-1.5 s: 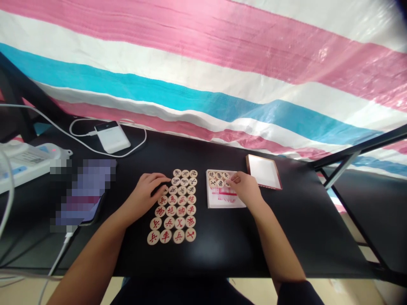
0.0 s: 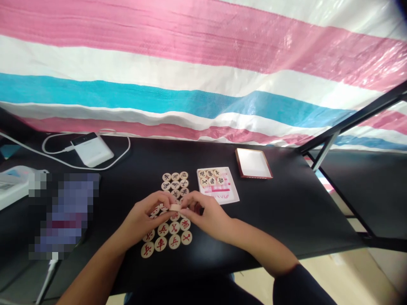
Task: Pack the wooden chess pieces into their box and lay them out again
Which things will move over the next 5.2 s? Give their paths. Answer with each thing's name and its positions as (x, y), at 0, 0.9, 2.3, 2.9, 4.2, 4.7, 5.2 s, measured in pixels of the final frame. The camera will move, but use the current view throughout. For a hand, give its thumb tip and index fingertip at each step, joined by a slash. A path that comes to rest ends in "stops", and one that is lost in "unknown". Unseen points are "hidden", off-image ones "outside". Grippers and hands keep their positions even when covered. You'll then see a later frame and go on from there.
round wooden chess piece with black character: (176, 207) (224, 171) stops
round wooden chess piece with black character: (167, 177) (167, 177) (167, 177) (167, 177) (227, 174) (226, 176) (227, 179)
left hand: (173, 213)/(168, 210) (157, 195)/(158, 193) (152, 193)/(157, 190) (161, 179)/(167, 172) (166, 185)/(166, 180) (170, 187)/(168, 182) (171, 189)/(172, 183)
right hand: (180, 215)/(181, 209) (227, 167)/(226, 170) (222, 185)/(224, 182) (222, 177)/(224, 179) (228, 171)/(227, 170) (228, 178)/(228, 174) (233, 175)/(231, 174)

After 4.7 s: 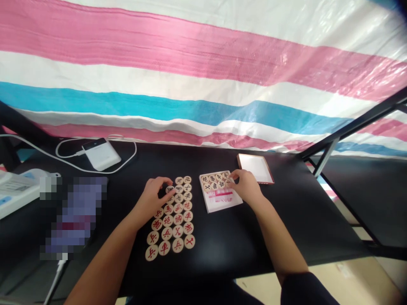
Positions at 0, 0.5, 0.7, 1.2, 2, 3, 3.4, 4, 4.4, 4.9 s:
round wooden chess piece with black character: (170, 190) (170, 190) (170, 190) (169, 188) (209, 177) (205, 175) stops
round wooden chess piece with black character: (169, 200) (169, 200) (169, 200) (169, 200) hidden (168, 195) (167, 190) (192, 183) (209, 172) (213, 169)
left hand: (174, 191)/(172, 186) (175, 193)/(175, 187) (172, 190)/(174, 187) (170, 192)/(170, 188) (170, 199)/(172, 191) (170, 196)/(168, 195) (168, 191)/(167, 190) (169, 189)/(172, 187) (167, 188)/(169, 188) (165, 187)/(167, 186)
right hand: (230, 183)/(230, 179) (234, 180)/(233, 179) (236, 182)/(235, 185) (192, 194)/(192, 189) (209, 175)/(212, 178) (208, 180)/(208, 176) (207, 178)/(206, 173) (195, 182)/(193, 180) (212, 170)/(206, 169) (214, 170)/(209, 166)

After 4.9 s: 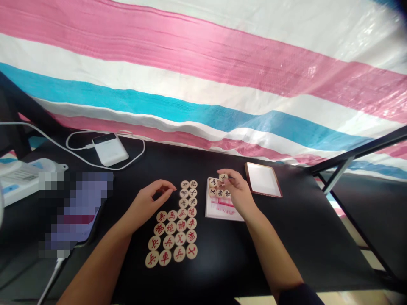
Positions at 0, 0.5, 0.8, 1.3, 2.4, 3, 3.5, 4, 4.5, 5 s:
round wooden chess piece with black character: (223, 177) (216, 190) stops
round wooden chess piece with black character: (185, 185) (185, 185) (185, 185) (185, 185) (183, 185) (224, 184) stops
round wooden chess piece with black character: (183, 203) (183, 203) (183, 203) (183, 203) (183, 203) (183, 203) (183, 203) (184, 204) (184, 201) (232, 188)
right hand: (224, 178)/(219, 173) (217, 191)/(219, 187) (214, 194)/(225, 194) (215, 195)/(220, 194) (183, 185)/(187, 180) (224, 185)/(224, 180) (223, 188)/(222, 184) (180, 207)/(183, 200) (183, 200)/(183, 199) (227, 186)/(228, 183)

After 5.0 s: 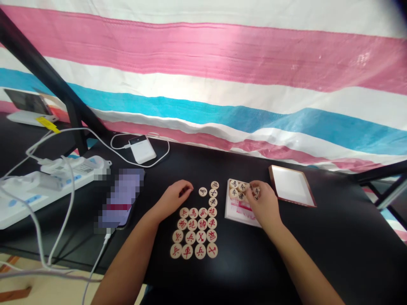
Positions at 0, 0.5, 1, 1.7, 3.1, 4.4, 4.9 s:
round wooden chess piece with black character: (255, 191) (246, 196) stops
round wooden chess piece with black character: (203, 191) (203, 191) (203, 191) (202, 192) (251, 188) stops
round wooden chess piece with black character: (215, 185) (215, 185) (215, 185) (215, 185) (215, 185) (253, 197) (251, 197)
left hand: (191, 190)/(193, 191) (192, 191)/(193, 191) (192, 191)/(194, 191) (199, 198)/(205, 192) (197, 195)/(201, 188) stops
right hand: (250, 188)/(250, 186) (248, 198)/(249, 195) (243, 200)/(245, 196) (245, 201)/(246, 195) (254, 187)/(256, 190) (259, 203)/(256, 191) (253, 200)/(256, 194)

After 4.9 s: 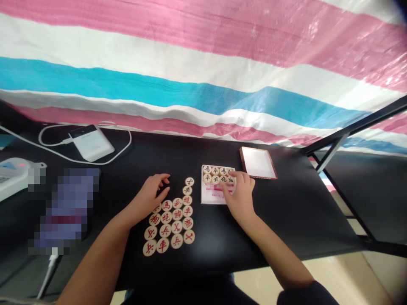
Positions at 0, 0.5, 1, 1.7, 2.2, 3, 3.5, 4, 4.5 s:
round wooden chess piece with black character: (189, 181) (184, 180) (233, 172) (229, 172) (213, 161) stops
round wooden chess piece with black character: (188, 190) (188, 190) (188, 190) (188, 190) (186, 191) (233, 180) (231, 178) (214, 168) (214, 168)
white chess box with pink print: (219, 185) (219, 185) (219, 185) (219, 185) (219, 185) (219, 185) (219, 185) (219, 186) (202, 180)
left hand: (168, 188)/(170, 179) (167, 190)/(171, 180) (167, 190)/(171, 179) (168, 189)/(171, 179) (168, 190)/(171, 179) (168, 189)/(171, 180) (157, 189)/(162, 186) (154, 209)/(160, 199) (152, 212)/(159, 208)
right hand: (224, 182)/(227, 176) (181, 181)/(187, 178) (234, 174)/(233, 166) (233, 175)/(231, 169) (180, 194)/(186, 188) (234, 185)/(234, 175) (230, 181)/(234, 175) (234, 182)/(234, 183) (219, 173)/(218, 174)

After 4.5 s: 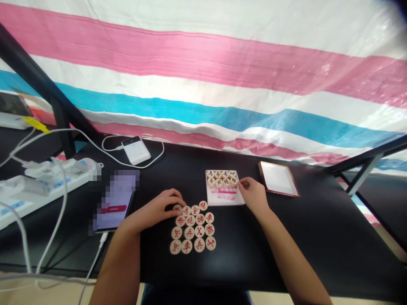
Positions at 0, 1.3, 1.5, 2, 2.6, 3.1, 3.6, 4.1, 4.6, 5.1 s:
round wooden chess piece with red character: (177, 208) (198, 194) (211, 181) (218, 182) (215, 179) stops
round wooden chess piece with red character: (186, 210) (186, 210) (186, 210) (186, 210) (187, 208) (186, 205) (198, 196) (203, 196) (219, 182) (214, 188)
white chess box with pink print: (225, 188) (228, 179) stops
left hand: (182, 211)/(187, 209) (194, 192)/(194, 191) (187, 187)/(189, 188) (185, 189)/(186, 187) (189, 214)/(189, 209) (192, 210)/(189, 206) (198, 194)/(198, 192) (199, 198)/(198, 193) (191, 193)/(192, 191) (192, 194)/(193, 192)
right hand: (240, 184)/(239, 185) (199, 199)/(193, 190) (211, 187)/(208, 176) (219, 186)/(219, 182) (215, 184)/(218, 181) (212, 193)/(208, 195) (201, 202)/(200, 190) (203, 203)/(198, 191) (219, 188)/(218, 181) (212, 193)/(215, 189)

